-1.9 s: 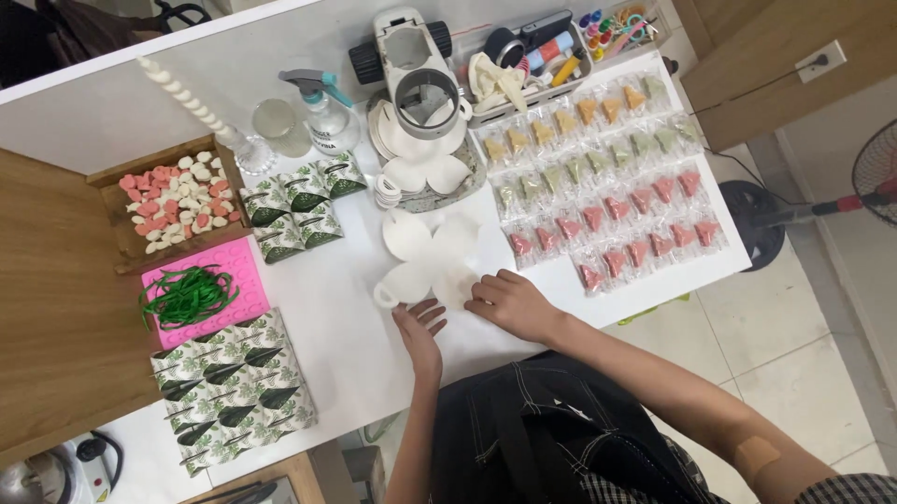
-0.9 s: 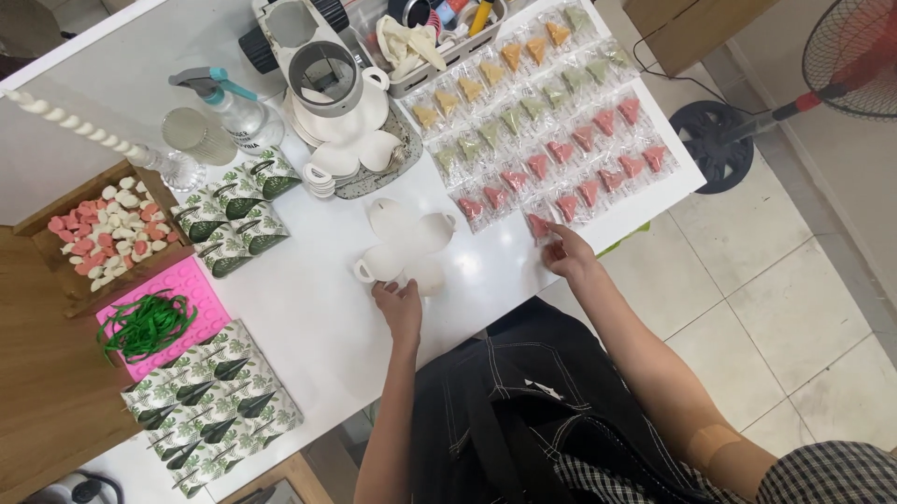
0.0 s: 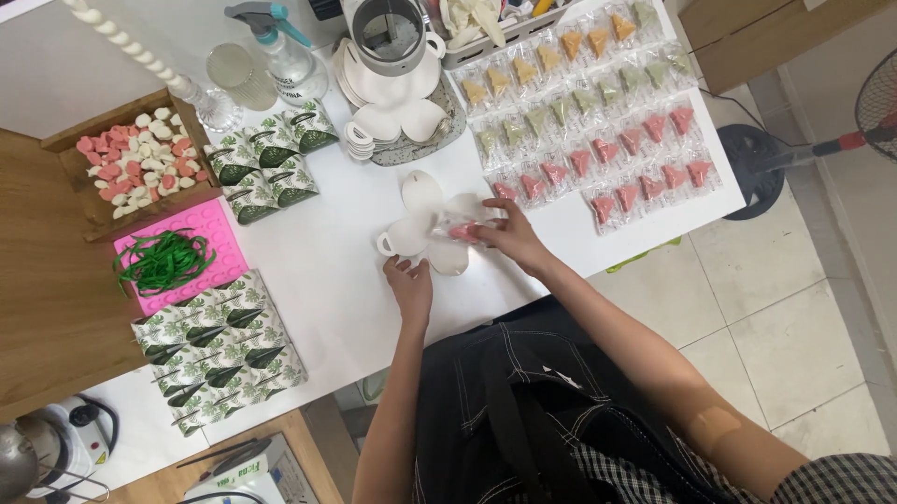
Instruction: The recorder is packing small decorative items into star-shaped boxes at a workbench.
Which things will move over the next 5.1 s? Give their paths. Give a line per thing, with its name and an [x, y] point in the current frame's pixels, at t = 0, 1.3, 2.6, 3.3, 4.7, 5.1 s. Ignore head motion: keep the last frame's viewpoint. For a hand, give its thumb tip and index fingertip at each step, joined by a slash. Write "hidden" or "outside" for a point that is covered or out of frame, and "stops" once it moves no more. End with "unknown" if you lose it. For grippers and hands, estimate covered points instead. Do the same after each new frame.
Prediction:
leaf-print folding paper box: [432, 228] [432, 236] [432, 229] [431, 233] [438, 228] [445, 242]
wrapped pink cone: [462, 231] [436, 234] hidden hidden hidden hidden
left hand: [424, 261]/[395, 255] [429, 240]/[377, 248] [440, 244]/[430, 209] [411, 251]/[403, 225] [441, 240]/[431, 229] [436, 257]/[390, 223]
right hand: [476, 230]/[484, 206] [458, 234]/[471, 219] [437, 235]/[439, 228] [443, 237]/[438, 229] [453, 223]/[446, 207] [443, 220]/[432, 208]

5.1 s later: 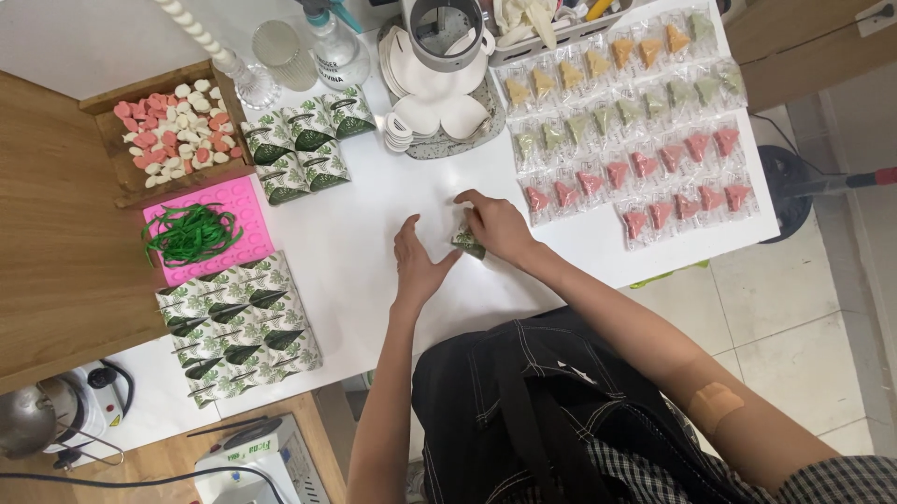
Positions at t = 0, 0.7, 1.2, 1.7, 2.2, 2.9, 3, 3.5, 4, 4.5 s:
leaf-print folding paper box: [469, 238] [462, 233] [458, 233] [466, 233] [462, 234] [463, 234] [463, 235] [459, 232] [385, 193] [367, 177]
left hand: [458, 253]/[415, 215] [420, 258]/[431, 253] [452, 241]/[447, 227] [459, 243]/[461, 229] [469, 243]/[459, 233] [472, 242]/[459, 233] [472, 242]/[459, 234] [470, 234]/[427, 221] [395, 194]/[375, 212] [378, 178]/[375, 189]
right hand: [469, 216]/[459, 202] [468, 243]/[465, 236] [476, 233]/[467, 222] [482, 229]/[481, 222] [482, 234]/[485, 226] [481, 236]/[480, 238] [482, 234]/[480, 239] [481, 232]/[482, 226] [412, 206]/[406, 192] [428, 211]/[418, 199]

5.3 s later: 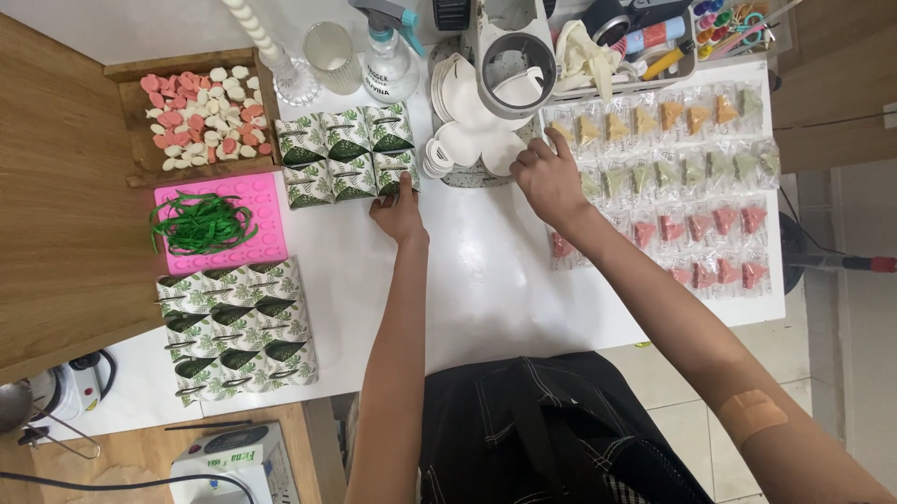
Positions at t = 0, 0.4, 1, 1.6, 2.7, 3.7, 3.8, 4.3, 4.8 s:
leaf-print folding paper box: [481, 134] [483, 134] [474, 247] [479, 236] [483, 244] [482, 247] [481, 248] stops
wrapped pink cone: [665, 274] [665, 274] [665, 274] [665, 274] [506, 257] [480, 248] [480, 248] [480, 248] hidden
left hand: [405, 175]/[380, 195] [423, 207]/[388, 219] [476, 278]/[463, 266] [484, 278]/[447, 267] [438, 261]/[417, 259] [474, 246]/[430, 236] [471, 248]/[435, 238] [473, 254]/[461, 222] [489, 270]/[483, 234]
right hand: [532, 175]/[526, 177] [520, 169]/[503, 156] [514, 315]/[505, 307] [653, 275]/[650, 285] [513, 256]/[507, 242] [511, 260]/[519, 254] [506, 261]/[508, 256] [490, 273]/[502, 236] [495, 265]/[491, 238]

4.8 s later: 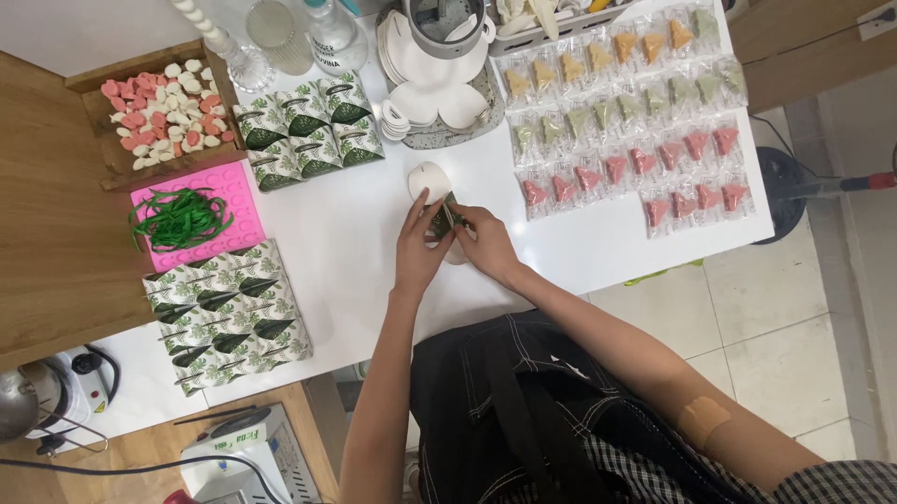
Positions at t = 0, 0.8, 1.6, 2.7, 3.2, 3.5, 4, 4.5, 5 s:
leaf-print folding paper box: [442, 217] [447, 222] [442, 226] [459, 221] [459, 223] [463, 224] [463, 228] [456, 233] [449, 236]
left hand: [452, 232]/[442, 196] [442, 227]/[441, 218] [428, 248]/[398, 220] [457, 233]/[449, 223] [459, 234]/[451, 226] [459, 234]/[452, 226] [458, 235]/[454, 225] [440, 239]/[422, 200] [441, 256]/[419, 234]
right hand: [459, 228]/[453, 202] [460, 225]/[456, 217] [462, 229]/[459, 222] [473, 221]/[467, 202] [474, 225]/[466, 210] [475, 225]/[467, 216] [475, 227]/[468, 218] [468, 231]/[449, 227] [464, 240]/[459, 233]

